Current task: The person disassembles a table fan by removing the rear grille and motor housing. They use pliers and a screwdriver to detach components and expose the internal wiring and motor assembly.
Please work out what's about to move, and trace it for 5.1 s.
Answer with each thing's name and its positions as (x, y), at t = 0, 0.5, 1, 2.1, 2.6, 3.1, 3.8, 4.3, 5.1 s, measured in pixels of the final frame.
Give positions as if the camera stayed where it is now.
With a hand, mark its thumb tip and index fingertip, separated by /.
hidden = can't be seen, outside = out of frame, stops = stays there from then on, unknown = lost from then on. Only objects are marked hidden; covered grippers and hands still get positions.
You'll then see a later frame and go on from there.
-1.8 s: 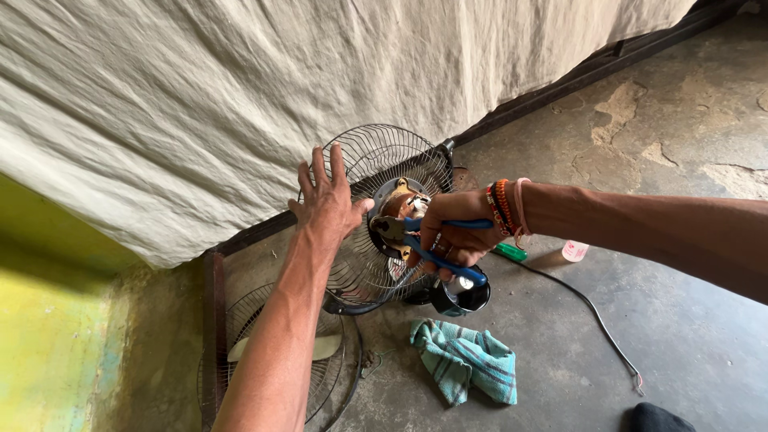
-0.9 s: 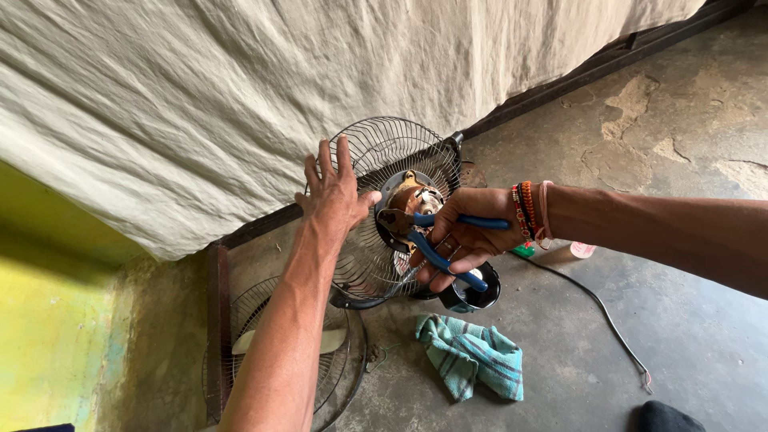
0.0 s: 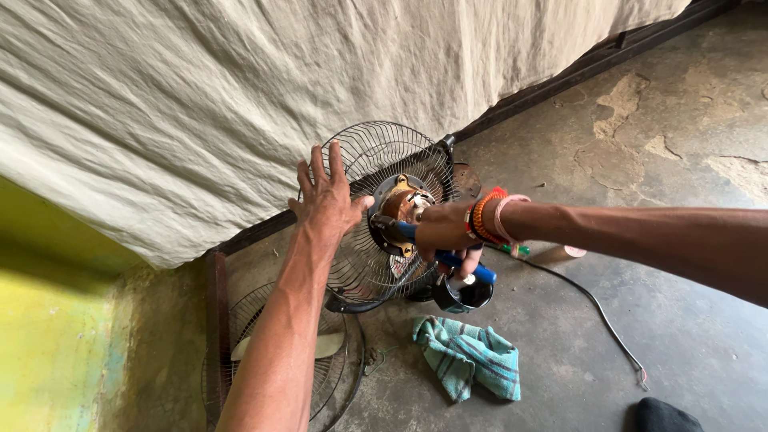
right hand: (434, 252)/(440, 259) (424, 255)/(429, 256) (436, 238)/(425, 261) (437, 233)/(423, 257) (437, 233)/(420, 260) (424, 245)/(425, 263) (431, 236)/(421, 262) (432, 254)/(425, 264) (439, 236)/(430, 256)

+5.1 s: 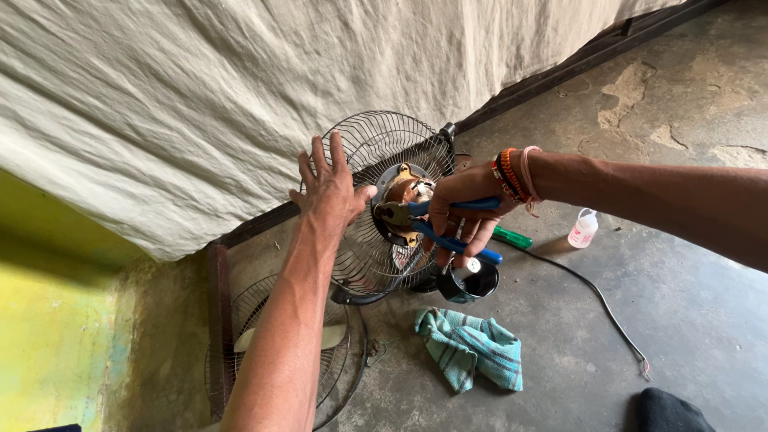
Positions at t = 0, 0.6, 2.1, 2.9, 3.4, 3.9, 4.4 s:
right hand: (440, 228)/(431, 248) (432, 237)/(433, 248) (433, 246)/(431, 247) (433, 231)/(426, 253) (430, 230)/(421, 250) (443, 228)/(431, 249) (443, 242)/(441, 242)

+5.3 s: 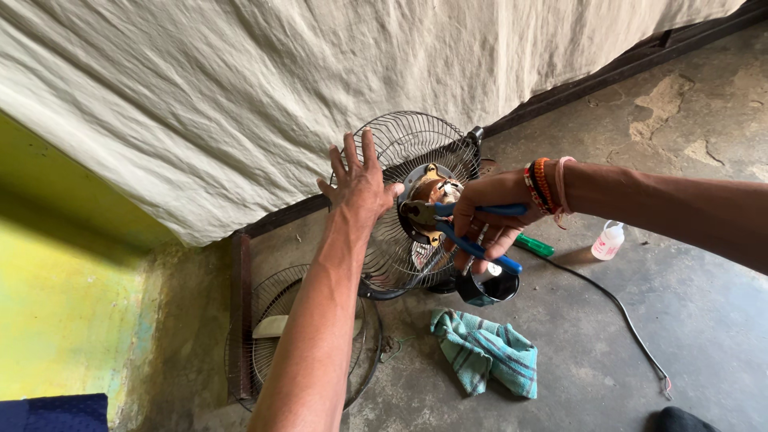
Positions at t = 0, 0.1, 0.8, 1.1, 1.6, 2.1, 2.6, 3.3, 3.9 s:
blue-handled pliers: (446, 220) (446, 217) (443, 216) (480, 254) (591, 297) (570, 287) (552, 279) stops
left hand: (400, 189)/(368, 130) (400, 190)/(368, 131) (400, 189)/(368, 131) (399, 188)/(367, 130) (401, 188)/(363, 127) (403, 190)/(341, 145) (402, 186)/(339, 144) (399, 187)/(341, 147) (366, 171)/(375, 193)
right hand: (463, 227)/(455, 247) (461, 230)/(453, 248) (459, 235)/(454, 244) (499, 273)/(503, 283) (563, 295)/(574, 287) (452, 218)/(459, 201) (408, 212)/(411, 202) stops

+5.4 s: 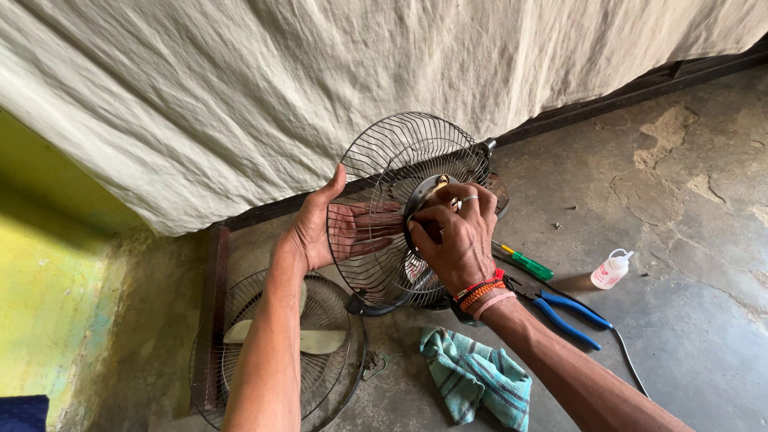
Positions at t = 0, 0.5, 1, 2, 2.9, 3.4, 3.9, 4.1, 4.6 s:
left hand: (336, 165)/(381, 215) (336, 163)/(385, 211) (335, 165)/(379, 214) (335, 167)/(382, 215) (335, 163)/(391, 212) (335, 167)/(378, 214) (335, 169)/(379, 215) (336, 168)/(378, 214) (337, 172)/(365, 214)

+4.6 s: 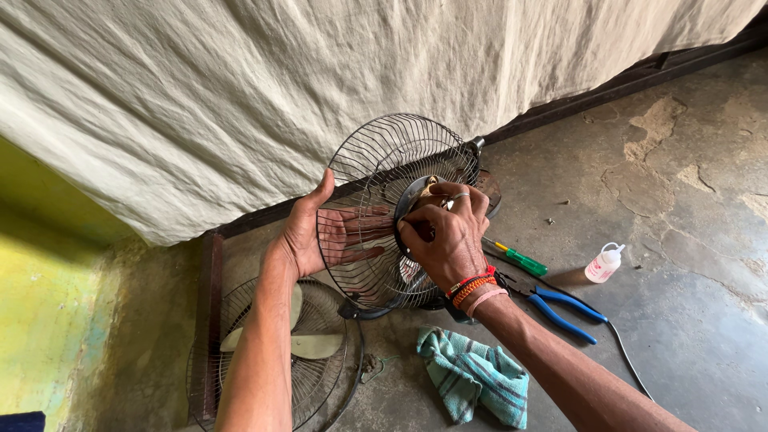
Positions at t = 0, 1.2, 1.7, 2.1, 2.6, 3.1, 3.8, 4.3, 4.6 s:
left hand: (323, 177)/(354, 217) (322, 177)/(353, 218) (325, 171)/(354, 215) (324, 167)/(363, 217) (320, 172)/(371, 218) (321, 175)/(357, 218) (318, 179)/(362, 220) (321, 173)/(361, 217) (317, 170)/(374, 216)

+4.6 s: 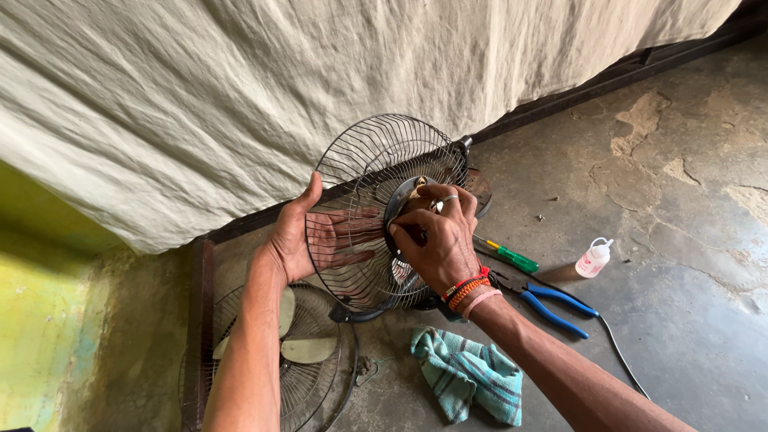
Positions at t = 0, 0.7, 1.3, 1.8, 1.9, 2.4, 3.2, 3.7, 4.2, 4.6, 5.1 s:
left hand: (308, 175)/(366, 220) (314, 181)/(347, 222) (313, 179)/(352, 222) (315, 177)/(357, 221) (311, 179)/(364, 223) (315, 175)/(355, 221) (313, 179)/(363, 222) (314, 176)/(361, 222) (314, 177)/(372, 222) (312, 181)/(366, 224) (314, 176)/(372, 220)

